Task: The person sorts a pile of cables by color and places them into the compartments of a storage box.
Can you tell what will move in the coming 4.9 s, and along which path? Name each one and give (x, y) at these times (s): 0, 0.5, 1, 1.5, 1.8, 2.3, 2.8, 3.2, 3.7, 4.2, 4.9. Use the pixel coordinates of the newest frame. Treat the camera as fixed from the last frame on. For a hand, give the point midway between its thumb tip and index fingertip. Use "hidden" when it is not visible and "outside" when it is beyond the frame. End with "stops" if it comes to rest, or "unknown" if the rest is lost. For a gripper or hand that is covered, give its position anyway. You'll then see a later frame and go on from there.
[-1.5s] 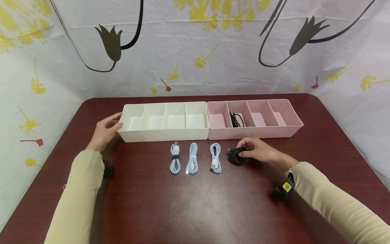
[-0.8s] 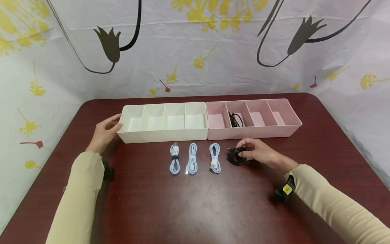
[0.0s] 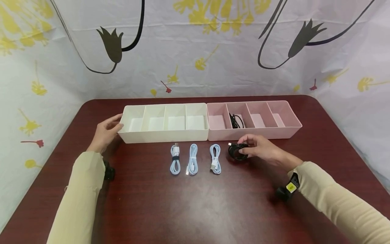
coiled black cable: (238, 152) (237, 144) (237, 130) (232, 122) (229, 120) (226, 115) (227, 111) (226, 109) (220, 111) (217, 107) (215, 112)
right hand: (242, 149) (241, 142) (242, 126) (237, 118) (234, 116) (230, 111) (231, 107) (230, 105) (224, 107) (221, 105) (218, 109)

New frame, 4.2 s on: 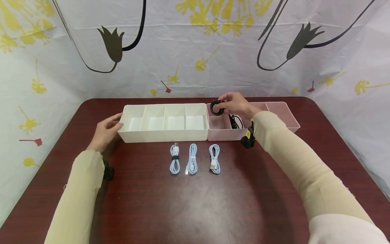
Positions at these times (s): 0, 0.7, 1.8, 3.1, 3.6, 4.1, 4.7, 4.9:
coiled black cable: (217, 108) (214, 112) (212, 115) (213, 122) stops
right hand: (221, 105) (218, 109) (215, 110) (217, 111) (219, 114) (219, 118) (223, 126) (223, 130)

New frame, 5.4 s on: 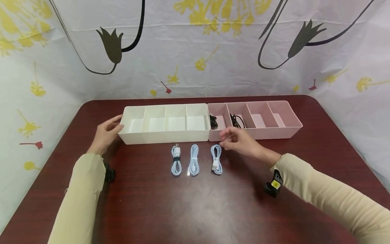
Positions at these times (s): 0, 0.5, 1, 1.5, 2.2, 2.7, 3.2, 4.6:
right hand: (224, 141) (224, 149) (225, 151) (225, 153) (223, 151) (220, 151) stops

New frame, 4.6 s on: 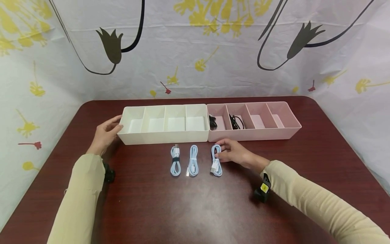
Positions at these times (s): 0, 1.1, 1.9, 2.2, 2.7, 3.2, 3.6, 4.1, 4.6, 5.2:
bundled light blue cable: (216, 161) (217, 161) (218, 160) (219, 161) (220, 159) (219, 158) (219, 156) (218, 156) (216, 152) (212, 147)
right hand: (219, 151) (219, 152) (219, 150) (220, 150) (221, 148) (220, 146) (220, 145) (219, 144) (217, 139) (213, 134)

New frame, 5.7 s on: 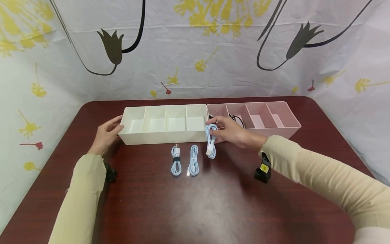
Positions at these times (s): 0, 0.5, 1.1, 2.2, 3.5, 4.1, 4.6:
bundled light blue cable: (211, 142) (212, 133) (210, 123) (202, 114) (200, 112) (196, 116) (195, 117)
right hand: (212, 129) (213, 120) (210, 109) (204, 101) (202, 100) (199, 105) (196, 108)

